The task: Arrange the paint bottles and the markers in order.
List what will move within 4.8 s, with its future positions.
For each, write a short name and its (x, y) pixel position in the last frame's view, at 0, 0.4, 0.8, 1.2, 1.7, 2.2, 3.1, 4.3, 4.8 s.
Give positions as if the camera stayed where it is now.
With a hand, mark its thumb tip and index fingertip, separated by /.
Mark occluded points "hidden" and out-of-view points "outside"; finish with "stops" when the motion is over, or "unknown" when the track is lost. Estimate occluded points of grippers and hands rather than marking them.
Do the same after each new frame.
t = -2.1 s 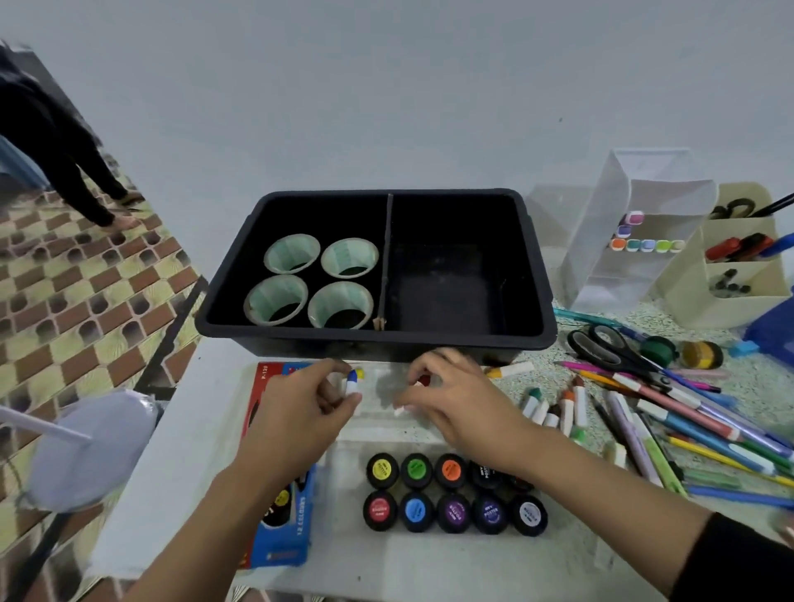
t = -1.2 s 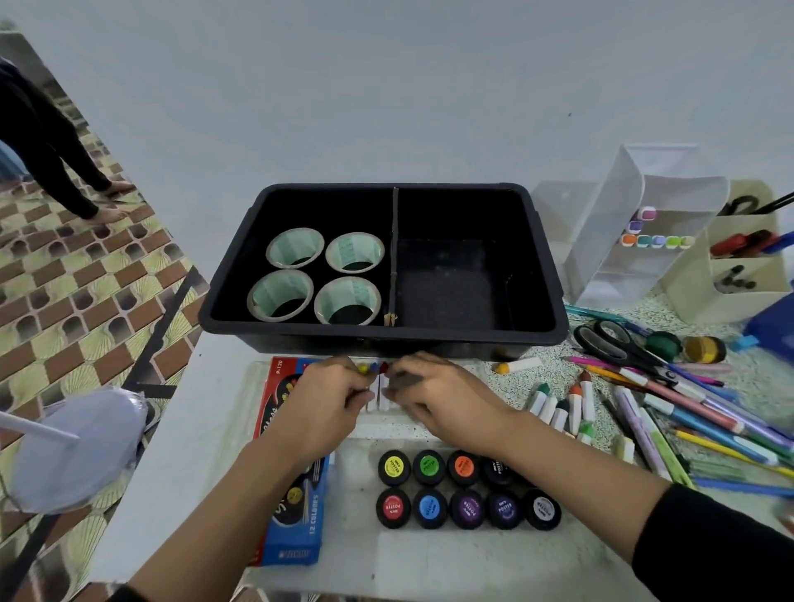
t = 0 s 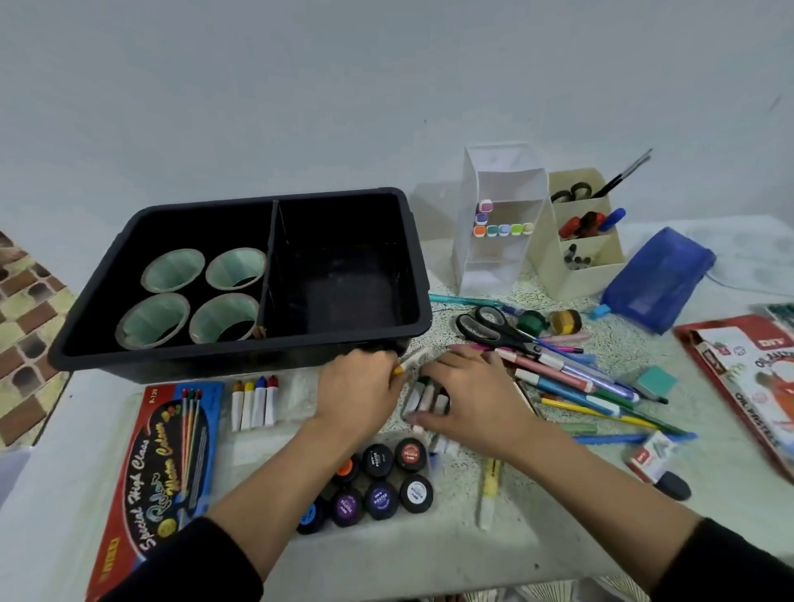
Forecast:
golden yellow oil pastel: (411, 362) (378, 372) (284, 409) (257, 407) (278, 402) stops
dark green oil pastel: (414, 396) (403, 410) (358, 397) (303, 409) (293, 399) stops
white oil pastel: (425, 392) (425, 392) (425, 392) (425, 392) (425, 392) (425, 392) (440, 386) (298, 397) (301, 396)
brown oil pastel: (463, 380) (463, 380) (463, 380) (463, 380) (463, 380) (463, 380) (477, 382) (311, 388) (317, 396)
left hand: (410, 362)/(394, 362) (376, 374)/(364, 376) (275, 400)/(277, 393) (256, 370)/(260, 383) (275, 409)/(282, 390) (278, 408)/(287, 394) (457, 396)/(450, 377) (300, 379)/(296, 377) (297, 406)/(304, 400)
right hand: (404, 415)/(419, 375) (407, 416)/(394, 392) (357, 403)/(356, 395) (320, 404)/(295, 400) (301, 406)/(288, 400) (299, 403)/(295, 410) (470, 394)/(455, 375) (318, 392)/(310, 395) (321, 401)/(314, 406)

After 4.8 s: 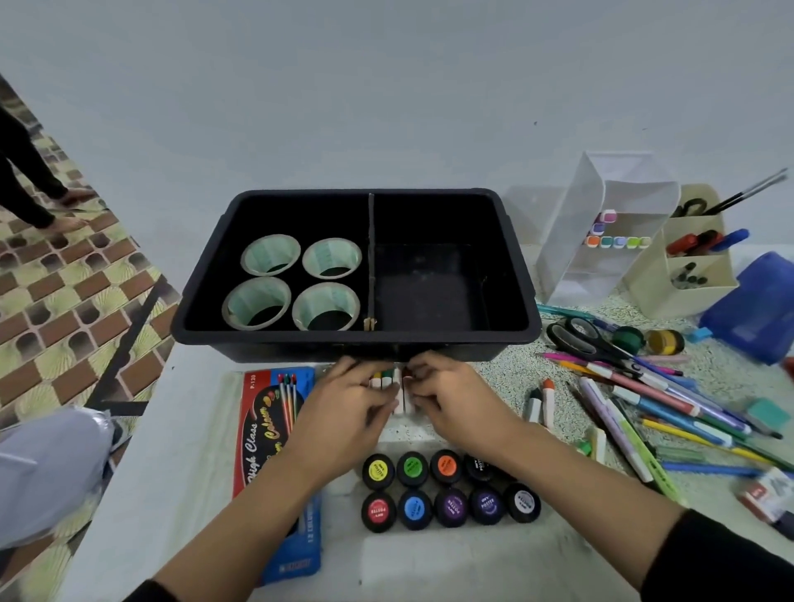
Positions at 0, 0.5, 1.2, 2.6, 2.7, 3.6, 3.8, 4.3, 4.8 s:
black oil pastel: (533, 407) (533, 407) (538, 407) (419, 377) (422, 379) (422, 386) stops
orange oil pastel: (548, 405) (548, 405) (548, 408) (433, 390) stops
purple oil pastel: (538, 453) (538, 453) (538, 453) (538, 453) (538, 453) (538, 453) (538, 453) (542, 429) (476, 386)
light green oil pastel: (573, 445) (573, 445) (573, 445) (573, 445) (573, 445) (573, 445) (573, 445) (581, 467) (517, 413)
left hand: (394, 400)/(397, 394) (398, 403)/(401, 390) (550, 414)/(536, 399) (432, 383)/(426, 366) (434, 385)/(431, 367) (467, 394)/(468, 393) (539, 413)/(537, 414) (558, 430)/(558, 413) (481, 397)/(484, 389)
right hand: (414, 397)/(406, 401) (412, 395)/(405, 390) (570, 409)/(543, 395) (450, 391)/(426, 378) (447, 395)/(428, 387) (516, 383)/(496, 375) (592, 382)/(576, 378) (576, 469)/(569, 456) (520, 414)/(510, 405)

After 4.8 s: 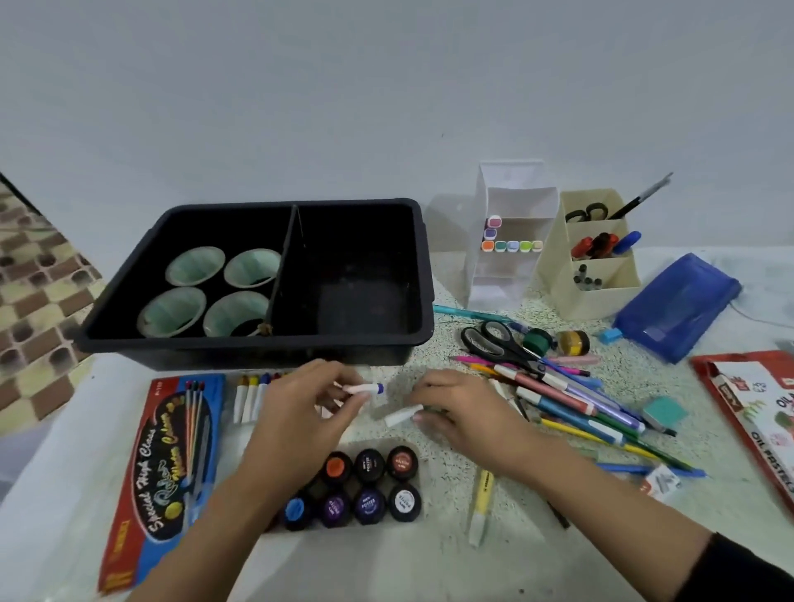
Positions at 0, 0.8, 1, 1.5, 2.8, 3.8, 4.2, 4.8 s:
purple oil pastel: (365, 389) (348, 387) (345, 388) (345, 397) hidden (367, 396) (367, 396) hidden
light green oil pastel: (404, 415) (358, 390) (358, 394) (353, 393) hidden (375, 394) (375, 394) hidden
lilac marker: (492, 421) (492, 421) (492, 421) (492, 421) hidden (522, 440) (539, 374) (527, 225)
coral pink marker: (545, 389) (545, 389) (545, 389) (545, 389) (545, 389) (532, 377) (580, 331) (569, 231)
left hand: (365, 399)/(363, 391) (343, 403)/(352, 398) (343, 408)/(353, 393) (341, 406)/(351, 381) (389, 402)/(409, 401) (509, 415)/(517, 405) (523, 363)/(524, 357) (532, 237)/(542, 212)
right hand: (414, 416)/(407, 407) (371, 386)/(356, 389) (364, 394)/(351, 390) (354, 400)/(351, 394) (432, 379)/(422, 376) (560, 386)/(544, 376) (576, 327)/(584, 326) (584, 238)/(578, 220)

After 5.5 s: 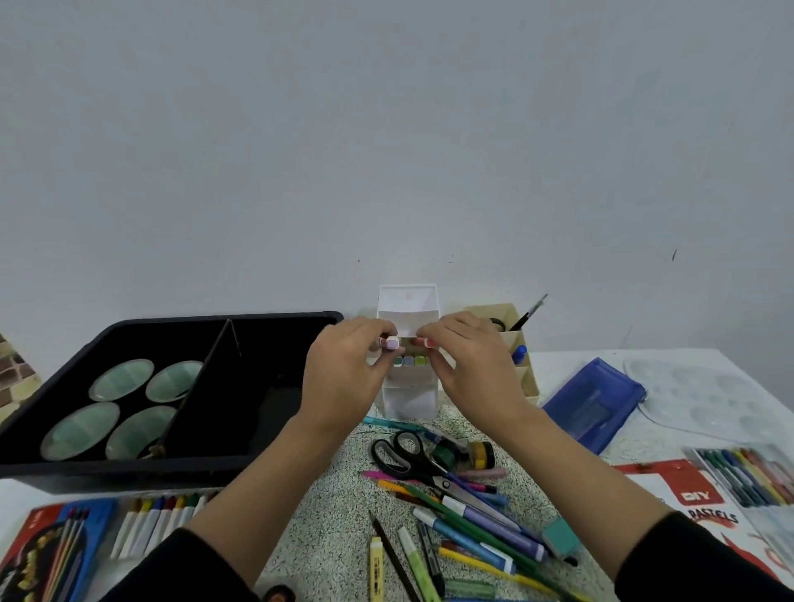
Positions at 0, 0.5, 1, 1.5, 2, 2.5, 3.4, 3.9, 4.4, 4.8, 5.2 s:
coral pink marker: (426, 341) (421, 342) (424, 337) (428, 334) (428, 338) (428, 346) (403, 354) (407, 356) (408, 353) (401, 354) (401, 353)
left hand: (398, 343)/(391, 339) (397, 345)/(393, 338) (400, 339)/(398, 337) (394, 335)/(396, 332) (403, 330)/(401, 331) (386, 325)/(398, 322) (389, 322)/(398, 306) (388, 321)/(397, 301) stops
right hand: (431, 347)/(422, 339) (429, 347)/(416, 340) (436, 346)/(419, 339) (436, 342)/(419, 335) (433, 347)/(416, 340) (420, 352)/(423, 341) (397, 363)/(395, 358) (415, 364)/(405, 348) (413, 354)/(410, 351) (400, 357)/(401, 349) (400, 354)/(401, 354)

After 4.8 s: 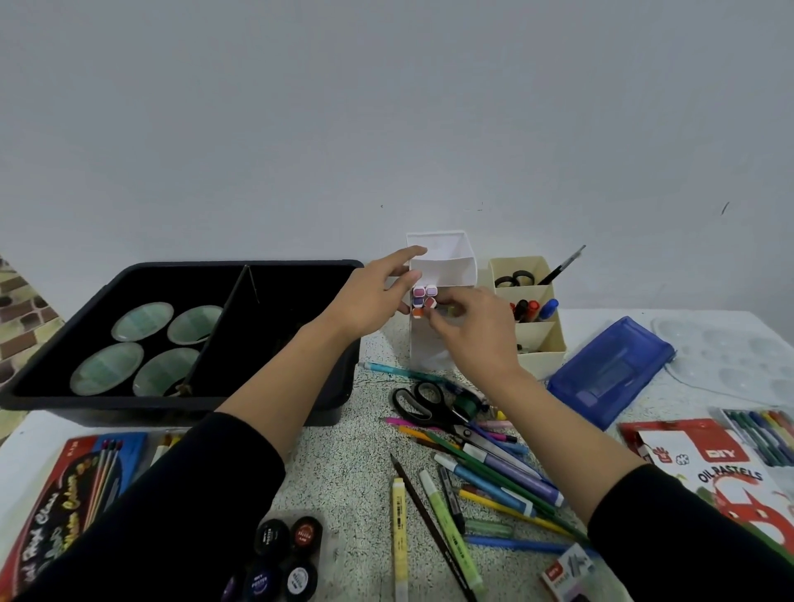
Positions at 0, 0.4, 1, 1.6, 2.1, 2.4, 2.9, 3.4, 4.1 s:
yellow marker: (399, 540) (399, 540) (399, 540) (399, 540) (407, 540) (434, 484) (475, 303) (454, 300) (455, 294)
light green marker: (450, 530) (450, 530) (450, 530) (450, 530) (471, 537) (481, 489) (527, 307) (481, 301) (471, 298)
left hand: (415, 268)/(424, 245) (416, 269)/(425, 246) (417, 268)/(425, 241) (422, 422)/(421, 422) (413, 508)/(411, 463) (436, 443)/(426, 417) (464, 325)/(443, 314) (458, 316)/(443, 301) (432, 311)/(447, 299)
right hand: (427, 306)/(428, 298) (428, 303)/(429, 302) (432, 314)/(432, 315) (431, 517)/(458, 505) (445, 528)/(457, 514) (445, 483)/(447, 475) (503, 309)/(506, 306) (459, 315)/(460, 299) (463, 312)/(458, 296)

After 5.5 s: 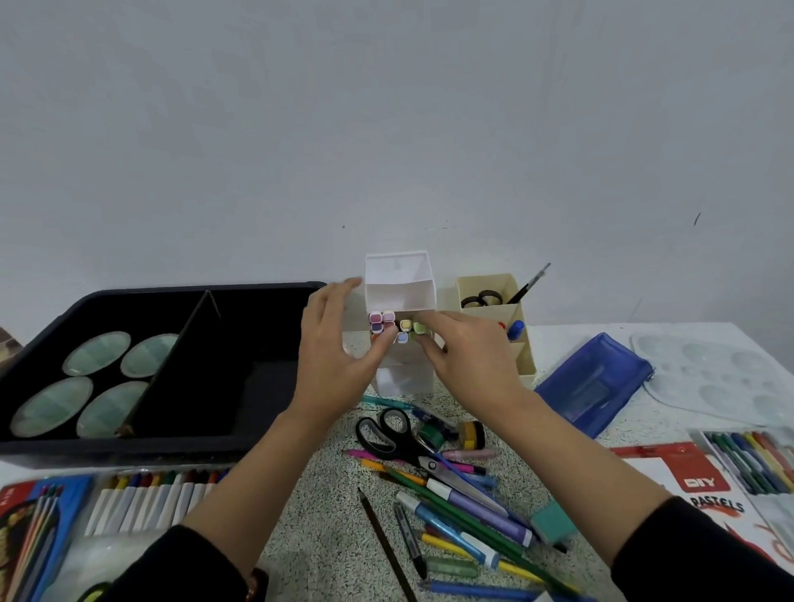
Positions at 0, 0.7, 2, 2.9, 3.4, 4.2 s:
large black-handled scissors: (412, 448) (412, 448) (385, 478) (378, 480) stops
dark green paint bottle: (431, 436) (431, 436) (427, 428) (255, 544) (193, 550) (155, 573)
left hand: (391, 326)/(366, 284) (398, 328)/(381, 285) (377, 481)/(386, 447) (166, 596)/(189, 528) outside/(129, 545) outside/(147, 526)
right hand: (418, 333)/(410, 316) (417, 331)/(404, 318) (418, 437)/(413, 412) (223, 558)/(230, 539) (164, 568)/(169, 536) (148, 587)/(137, 570)

